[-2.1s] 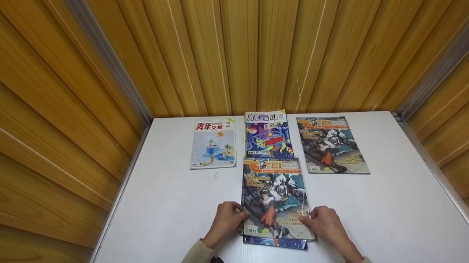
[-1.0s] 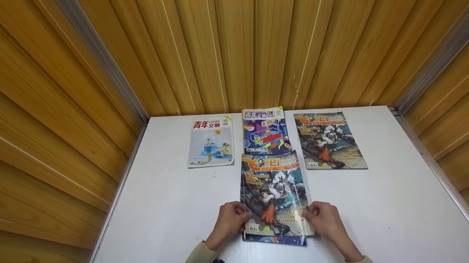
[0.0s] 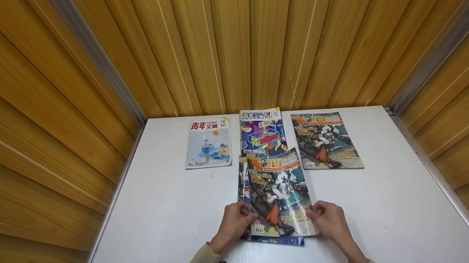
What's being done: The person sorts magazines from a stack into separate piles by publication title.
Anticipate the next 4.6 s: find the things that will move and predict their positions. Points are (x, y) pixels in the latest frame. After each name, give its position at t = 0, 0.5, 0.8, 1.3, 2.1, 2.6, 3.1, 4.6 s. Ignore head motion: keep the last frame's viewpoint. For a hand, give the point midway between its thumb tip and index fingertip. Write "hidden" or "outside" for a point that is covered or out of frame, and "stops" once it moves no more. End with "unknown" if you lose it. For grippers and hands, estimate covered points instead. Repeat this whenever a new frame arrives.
dark illustrated magazine with orange title: (279, 191) (282, 192) (283, 190) (288, 190) (299, 186) (310, 172) (317, 157) (325, 139)
left hand: (259, 217) (261, 216) (262, 215) (266, 215) (277, 208) (287, 192) (295, 178) (306, 161)
right hand: (313, 216) (316, 215) (317, 215) (321, 214) (332, 210) (344, 195) (349, 178) (359, 158)

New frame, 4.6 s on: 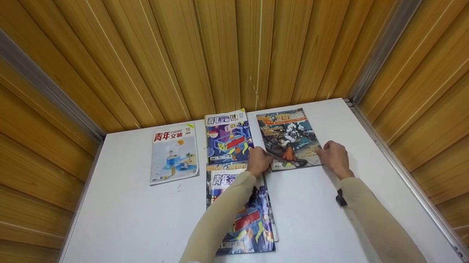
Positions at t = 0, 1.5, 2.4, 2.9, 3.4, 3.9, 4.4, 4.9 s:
purple illustrated magazine: (239, 210) (241, 209) (246, 210) (248, 207) (245, 190) (238, 168) (231, 147) (230, 139)
left hand: (274, 161) (220, 217) (223, 224) (231, 223) (229, 207) (222, 184) (216, 161) (215, 149)
right hand: (324, 153) (274, 226) (276, 226) (279, 222) (279, 204) (269, 183) (259, 158) (257, 148)

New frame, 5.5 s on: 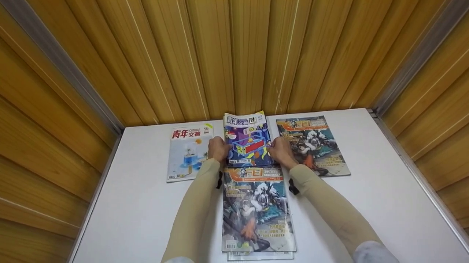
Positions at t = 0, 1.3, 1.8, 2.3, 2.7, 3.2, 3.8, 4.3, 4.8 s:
left hand: (233, 149) (224, 185) (224, 222) (230, 229) (232, 231) stops
right hand: (276, 151) (285, 189) (291, 226) (291, 231) (292, 234) (293, 233) (293, 231) stops

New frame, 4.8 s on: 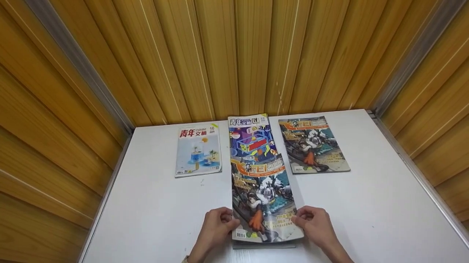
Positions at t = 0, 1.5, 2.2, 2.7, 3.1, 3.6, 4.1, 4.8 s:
dark illustrated magazine with orange title: (264, 199) (246, 183) (225, 171) (238, 159) (260, 150) (286, 144) (288, 144) (290, 147)
left hand: (241, 221) (222, 208) (205, 197) (219, 184) (243, 173) (266, 165) (268, 164) (269, 168)
right hand: (297, 220) (278, 207) (257, 189) (269, 178) (292, 169) (317, 162) (318, 161) (324, 163)

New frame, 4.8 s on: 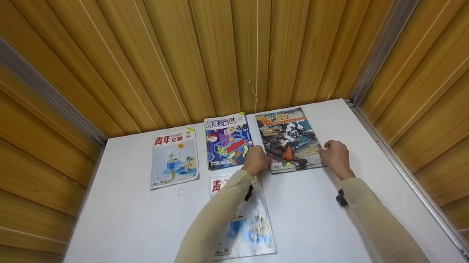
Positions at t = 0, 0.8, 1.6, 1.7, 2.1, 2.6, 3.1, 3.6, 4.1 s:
pale blue magazine with red title: (242, 213) (242, 213) (241, 211) (241, 212) (237, 210) (213, 188) (187, 164) (178, 153) (178, 154)
left hand: (271, 162) (218, 231) (224, 229) (224, 228) (217, 229) (193, 216) (168, 190) (162, 176) (161, 175)
right hand: (324, 152) (272, 233) (271, 235) (268, 234) (260, 230) (238, 206) (209, 176) (199, 164) (199, 164)

